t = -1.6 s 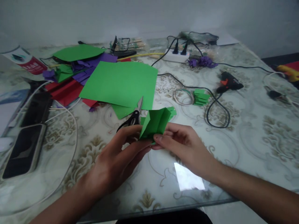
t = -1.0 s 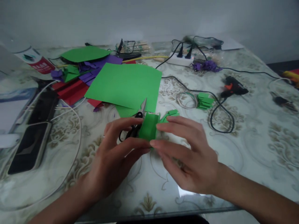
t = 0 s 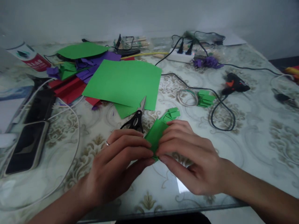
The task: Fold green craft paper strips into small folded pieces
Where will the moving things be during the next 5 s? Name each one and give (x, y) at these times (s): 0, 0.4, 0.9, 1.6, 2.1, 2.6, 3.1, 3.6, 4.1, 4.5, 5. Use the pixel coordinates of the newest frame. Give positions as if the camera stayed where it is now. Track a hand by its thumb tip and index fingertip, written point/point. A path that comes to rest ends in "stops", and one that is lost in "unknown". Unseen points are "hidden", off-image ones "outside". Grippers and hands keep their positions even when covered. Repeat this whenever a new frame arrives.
left hand: (151, 154)/(151, 155) (148, 154)/(149, 153) (147, 154)/(148, 153) (148, 154)/(148, 156) (150, 154)/(150, 156) (147, 153)/(150, 155) (145, 153)/(150, 157) (147, 152)/(152, 156) (144, 151)/(147, 139) (147, 151)/(150, 148) (144, 149)/(149, 152)
right hand: (163, 156)/(159, 159) (165, 156)/(159, 158) (166, 156)/(158, 156) (165, 157)/(159, 157) (163, 158)/(159, 159) (162, 156)/(158, 157) (162, 155)/(159, 156) (163, 155)/(159, 156) (163, 153)/(161, 155) (164, 152)/(159, 153) (163, 152)/(159, 152)

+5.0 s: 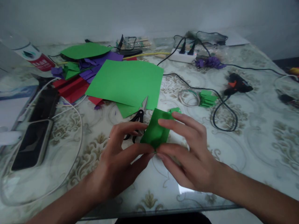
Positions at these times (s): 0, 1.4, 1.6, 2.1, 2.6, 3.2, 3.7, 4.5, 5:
creased green paper strip: (156, 133) (147, 129) (148, 127) (149, 129) (151, 128) (152, 128) (154, 129) (155, 133) (152, 136)
left hand: (146, 148)/(151, 151) (149, 148)/(154, 152) (149, 147)/(154, 152) (149, 148)/(153, 151) (148, 147)/(152, 149) (146, 147)/(151, 146) (146, 145)/(148, 142) (144, 150)/(148, 148) (148, 145)/(135, 135)
right hand: (165, 151)/(161, 151) (162, 152)/(157, 136) (162, 153)/(157, 136) (161, 153)/(157, 135) (162, 151)/(162, 128) (160, 153)/(151, 143) (161, 149)/(158, 149) (162, 150)/(162, 150) (157, 147)/(165, 119)

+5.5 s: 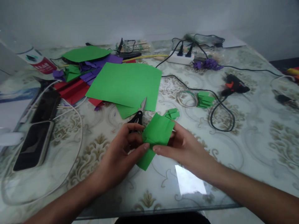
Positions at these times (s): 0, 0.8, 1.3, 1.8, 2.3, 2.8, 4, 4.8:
creased green paper strip: (154, 139) (153, 147) (152, 147) (152, 147) (152, 147) (151, 150) (153, 158) (151, 157)
left hand: (149, 143)/(144, 130) (152, 151)/(150, 150) (148, 146)/(145, 141) (147, 142)/(146, 136) (147, 142)/(146, 136) (147, 144)/(146, 140) (151, 153)/(147, 154) (150, 152)/(148, 153)
right hand: (154, 146)/(157, 130) (155, 149)/(157, 135) (154, 147)/(156, 140) (155, 145)/(156, 138) (153, 148)/(157, 140) (153, 151)/(153, 145) (152, 151)/(152, 153) (153, 152)/(155, 154)

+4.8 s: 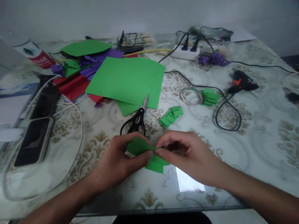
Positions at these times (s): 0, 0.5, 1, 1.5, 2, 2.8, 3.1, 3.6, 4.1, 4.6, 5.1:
creased green paper strip: (153, 156) (153, 156) (151, 154) (151, 157) (152, 159) (155, 168) (155, 163) (155, 160) (155, 159) stops
left hand: (152, 151)/(150, 152) (154, 151)/(150, 152) (151, 148)/(147, 153) (151, 147)/(146, 153) (153, 146)/(147, 152) (150, 156)/(148, 155) (149, 155)/(146, 155) (150, 151)/(144, 156) (150, 149)/(143, 158) (150, 149)/(142, 158) (150, 148)/(146, 154)
right hand: (155, 151)/(157, 154) (155, 151)/(157, 154) (154, 152)/(160, 154) (154, 154)/(158, 155) (152, 147)/(156, 156) (149, 167)/(160, 168) (152, 158)/(155, 162) (153, 154)/(160, 163) (154, 153)/(159, 162) (154, 155)/(159, 162) (155, 153)/(162, 161)

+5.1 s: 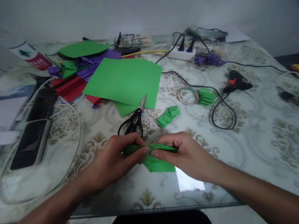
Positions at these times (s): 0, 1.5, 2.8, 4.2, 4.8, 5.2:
creased green paper strip: (152, 157) (148, 154) (151, 164) (149, 162) (150, 154) (153, 154)
left hand: (147, 148)/(144, 154) (143, 154)/(143, 153) (151, 158)/(149, 158) (147, 154)/(143, 155) (149, 148)/(140, 132) (151, 146)/(141, 132)
right hand: (152, 153)/(159, 160) (163, 154)/(150, 151) (153, 153)/(154, 158) (153, 143)/(158, 149) (146, 151)/(154, 151) (148, 147)/(156, 151)

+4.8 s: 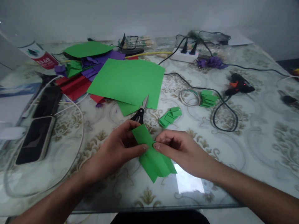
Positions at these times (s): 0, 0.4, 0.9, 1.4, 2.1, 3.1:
left hand: (151, 146)/(143, 131) (153, 145)/(144, 131) (151, 144)/(147, 133) (152, 149)/(147, 155) (149, 147)/(148, 153) (152, 147)/(149, 156)
right hand: (149, 149)/(156, 150) (150, 146)/(157, 150) (150, 151)/(163, 158) (150, 150)/(169, 155) (151, 144)/(160, 153) (148, 152)/(161, 157)

